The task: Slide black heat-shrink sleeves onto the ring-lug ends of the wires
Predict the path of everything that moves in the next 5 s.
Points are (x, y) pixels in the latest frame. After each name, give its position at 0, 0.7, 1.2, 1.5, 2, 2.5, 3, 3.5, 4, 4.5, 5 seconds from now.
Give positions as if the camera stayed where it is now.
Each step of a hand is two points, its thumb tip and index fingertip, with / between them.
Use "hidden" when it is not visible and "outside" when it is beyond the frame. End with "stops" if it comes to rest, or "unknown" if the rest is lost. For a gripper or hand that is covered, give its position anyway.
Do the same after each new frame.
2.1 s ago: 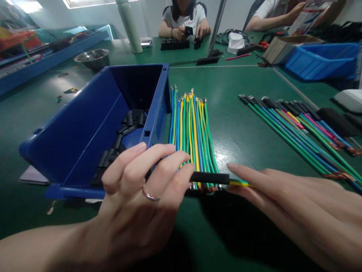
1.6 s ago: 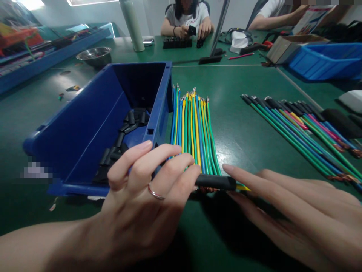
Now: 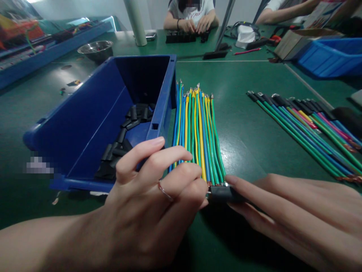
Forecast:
yellow-green ring-lug wire: (243, 196) (241, 199) (259, 185) (263, 183) (259, 181) (260, 182) (256, 180) (251, 175) (252, 146) (278, 180) (273, 172)
black heat-shrink sleeve: (227, 194) (224, 197) (226, 190) (228, 186) (229, 181) (227, 181) (226, 179) (221, 173) (233, 132) (231, 122) (230, 121)
left hand: (188, 189)/(201, 188) (180, 188)/(197, 193) (180, 184)/(199, 177) (183, 182)/(198, 173) (179, 182)/(198, 173) (179, 184)/(195, 171) (178, 179)/(197, 172) (188, 180)/(197, 171) unknown
right hand: (248, 192)/(219, 182) (252, 209)/(216, 186) unknown

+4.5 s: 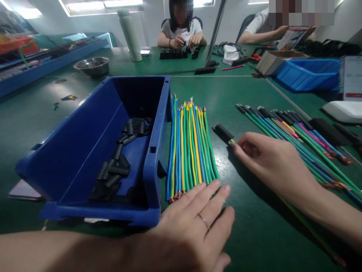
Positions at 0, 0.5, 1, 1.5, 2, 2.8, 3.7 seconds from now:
yellow-green ring-lug wire: (271, 190) (266, 182) (256, 171) (252, 155) (248, 152) (252, 143) (271, 140)
black heat-shrink sleeve: (224, 134) (223, 133) (222, 125) (223, 116) (222, 114) (227, 111) (239, 110)
left hand: (229, 248)/(232, 208) (232, 248)/(231, 209) (230, 246)/(232, 210) (230, 248)/(232, 210) (230, 248)/(231, 211) (227, 249)/(232, 211) (221, 248)/(230, 211)
right hand: (232, 144)/(242, 157) (232, 149)/(249, 160) (238, 153)/(250, 161) (243, 151)/(253, 159) (246, 154)/(258, 163) (258, 149)/(250, 152) (278, 143)/(277, 154)

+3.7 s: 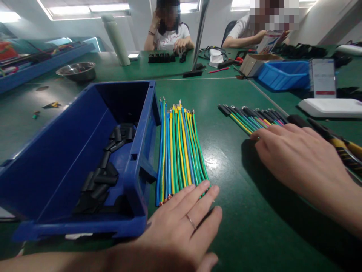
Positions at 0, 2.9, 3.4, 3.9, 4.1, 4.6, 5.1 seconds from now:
green ring-lug wire: (200, 152) (200, 152) (200, 152) (203, 152) (203, 152) (204, 151) (211, 156)
right hand: (260, 140)/(261, 150) (208, 194)/(197, 176) (210, 197)/(200, 177) (212, 202)/(205, 180) (212, 199)/(203, 181) (215, 192)/(205, 185) (225, 204)/(205, 194)

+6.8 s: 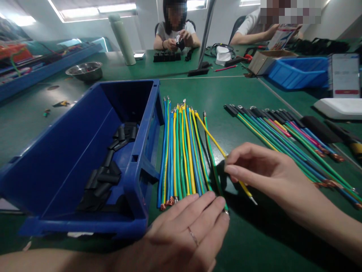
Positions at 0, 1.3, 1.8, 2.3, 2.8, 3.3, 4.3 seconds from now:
yellow-green ring-lug wire: (224, 155) (213, 119) (239, 104) (294, 72) (233, 145) (223, 161) (219, 165)
left hand: (218, 240)/(225, 213) (232, 261)/(223, 207) (207, 249)/(218, 245) (213, 256)/(225, 241) (212, 231)/(215, 206) (205, 236)/(219, 213) (214, 241)/(215, 199)
right hand: (217, 169)/(227, 170) (237, 138)/(229, 133) unknown

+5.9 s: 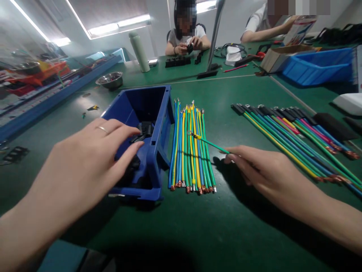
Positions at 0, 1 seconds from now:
right hand: (228, 156)/(223, 163) (222, 163)/(235, 176)

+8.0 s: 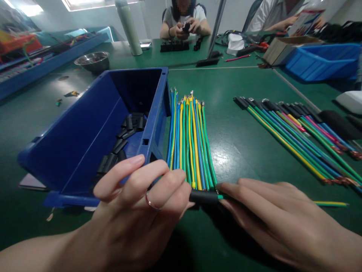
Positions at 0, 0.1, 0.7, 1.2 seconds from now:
right hand: (225, 199)/(219, 200) (225, 200)/(218, 200) (224, 209)/(208, 195) (226, 205)/(212, 192)

